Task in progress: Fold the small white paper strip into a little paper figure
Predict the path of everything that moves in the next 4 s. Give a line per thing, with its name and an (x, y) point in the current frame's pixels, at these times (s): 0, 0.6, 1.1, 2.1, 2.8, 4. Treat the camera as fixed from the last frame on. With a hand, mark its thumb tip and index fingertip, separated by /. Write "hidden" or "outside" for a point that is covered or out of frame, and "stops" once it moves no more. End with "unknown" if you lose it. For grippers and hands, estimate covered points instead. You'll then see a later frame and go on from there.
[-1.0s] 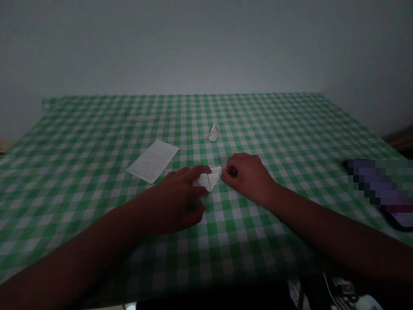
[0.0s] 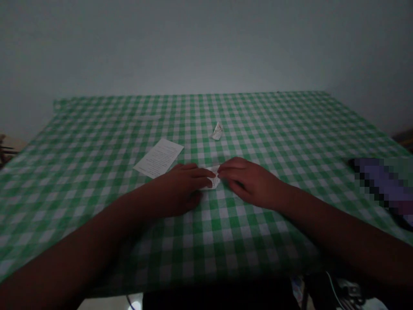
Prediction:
left hand: (200, 196)/(216, 190) (206, 184)/(210, 185) (207, 181)/(210, 179) (210, 187)/(212, 182) stops
right hand: (228, 181)/(216, 181) (230, 194)/(213, 193) (229, 191)/(214, 189) (231, 193)/(217, 193) (228, 197)/(213, 194) (230, 188)/(214, 188)

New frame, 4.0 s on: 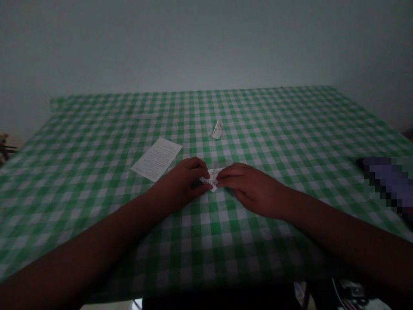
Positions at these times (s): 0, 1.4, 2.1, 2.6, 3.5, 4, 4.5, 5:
right hand: (230, 189)/(213, 190) (213, 189)/(211, 182) (214, 188)/(215, 175) (218, 191)/(216, 186) (217, 186)/(211, 180) (215, 187)/(212, 177) (218, 189)/(212, 177) (227, 181)/(214, 177)

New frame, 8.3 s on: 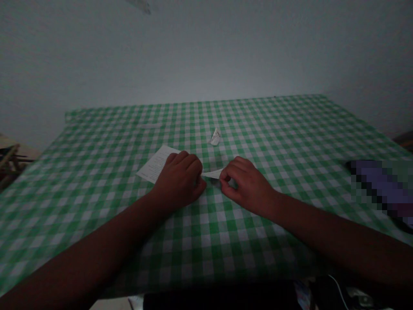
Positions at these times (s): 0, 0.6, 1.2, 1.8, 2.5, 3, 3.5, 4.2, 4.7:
left hand: (199, 177)/(200, 176) (205, 180)/(204, 183) (209, 182)/(210, 185) (200, 179)/(199, 181) (203, 181)/(205, 184) (206, 182)/(205, 186) (198, 177)/(198, 181) (209, 184)/(209, 189) (202, 178)/(203, 180)
right hand: (221, 181)/(224, 184) (221, 183)/(222, 188) (219, 184)/(220, 188) (223, 182)/(225, 187) (221, 184)/(223, 189) (220, 185)/(222, 189) (226, 180)/(227, 186) (218, 187)/(219, 191) (224, 180)/(225, 185)

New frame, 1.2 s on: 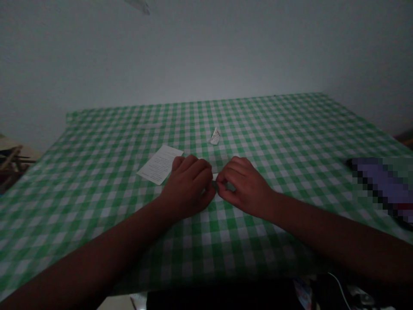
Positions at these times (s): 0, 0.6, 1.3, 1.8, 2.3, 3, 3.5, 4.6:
left hand: (210, 181)/(210, 183) (200, 178)/(199, 180) (204, 180)/(205, 183) (206, 181)/(206, 185) (199, 176)/(199, 180) (209, 183)/(209, 187) (203, 177)/(204, 178) (211, 180)/(212, 178)

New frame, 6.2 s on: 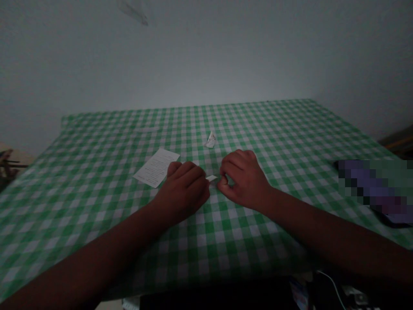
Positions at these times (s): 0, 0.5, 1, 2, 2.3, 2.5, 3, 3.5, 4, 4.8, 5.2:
folded white paper triangle: (210, 178) (215, 184) (214, 185) (214, 187) (214, 186) (215, 185) (215, 185) (215, 184) (215, 189) (209, 191) (209, 193)
left hand: (207, 183)/(204, 188) (202, 194)/(211, 194) (201, 200)/(216, 196) (197, 206)/(215, 198) (198, 202)/(215, 194) (199, 203)/(215, 195) (205, 199)/(215, 194) (204, 191)/(210, 189) (198, 189)/(208, 188) (203, 191)/(210, 189) (200, 195)/(211, 195)
right hand: (224, 176)/(224, 177) (229, 173)/(229, 173) (222, 193)/(215, 195) (223, 192)/(219, 191) (221, 192)/(218, 191) (219, 191)/(217, 191) (219, 192)/(217, 190) (223, 185)/(214, 186) (228, 189)/(212, 186) (221, 192)/(210, 189) (223, 196)/(213, 193)

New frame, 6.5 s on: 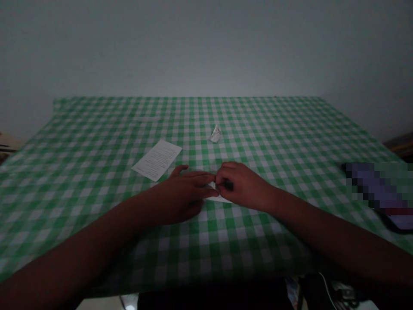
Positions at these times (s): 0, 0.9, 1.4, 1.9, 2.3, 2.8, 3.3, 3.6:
left hand: (196, 202)/(220, 197) (193, 203)/(220, 198) (193, 205)/(217, 199) (190, 199)/(212, 195) stops

